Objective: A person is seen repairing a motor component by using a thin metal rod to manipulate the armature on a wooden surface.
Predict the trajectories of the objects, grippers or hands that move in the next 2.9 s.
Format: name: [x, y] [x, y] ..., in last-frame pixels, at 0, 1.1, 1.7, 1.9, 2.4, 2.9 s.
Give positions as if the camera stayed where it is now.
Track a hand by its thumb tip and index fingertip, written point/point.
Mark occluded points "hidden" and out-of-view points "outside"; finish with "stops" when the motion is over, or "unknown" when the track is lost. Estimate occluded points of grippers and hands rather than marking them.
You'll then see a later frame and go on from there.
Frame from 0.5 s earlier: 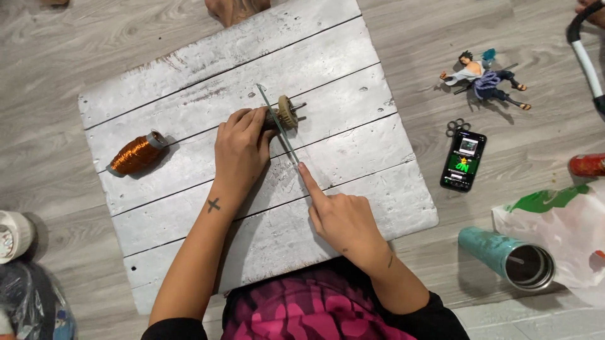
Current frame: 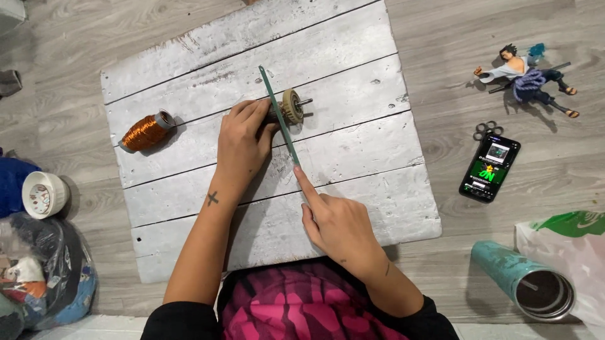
thin green hacksaw blade: [281, 120] [238, 148] [232, 152] [223, 144] [229, 143] [242, 155]
motor armature with beige gear: [287, 109] [239, 130] [230, 136] stops
left hand: [278, 123]/[272, 98] [228, 153]/[222, 128] [226, 158]/[213, 136] [222, 159]/[210, 135] [212, 161]/[211, 133] [219, 158]/[210, 132]
right hand: [306, 206]/[295, 168] [284, 230]/[276, 193] [284, 228]/[264, 197] [279, 224]/[258, 191] [278, 230]/[267, 188] [291, 234]/[273, 195]

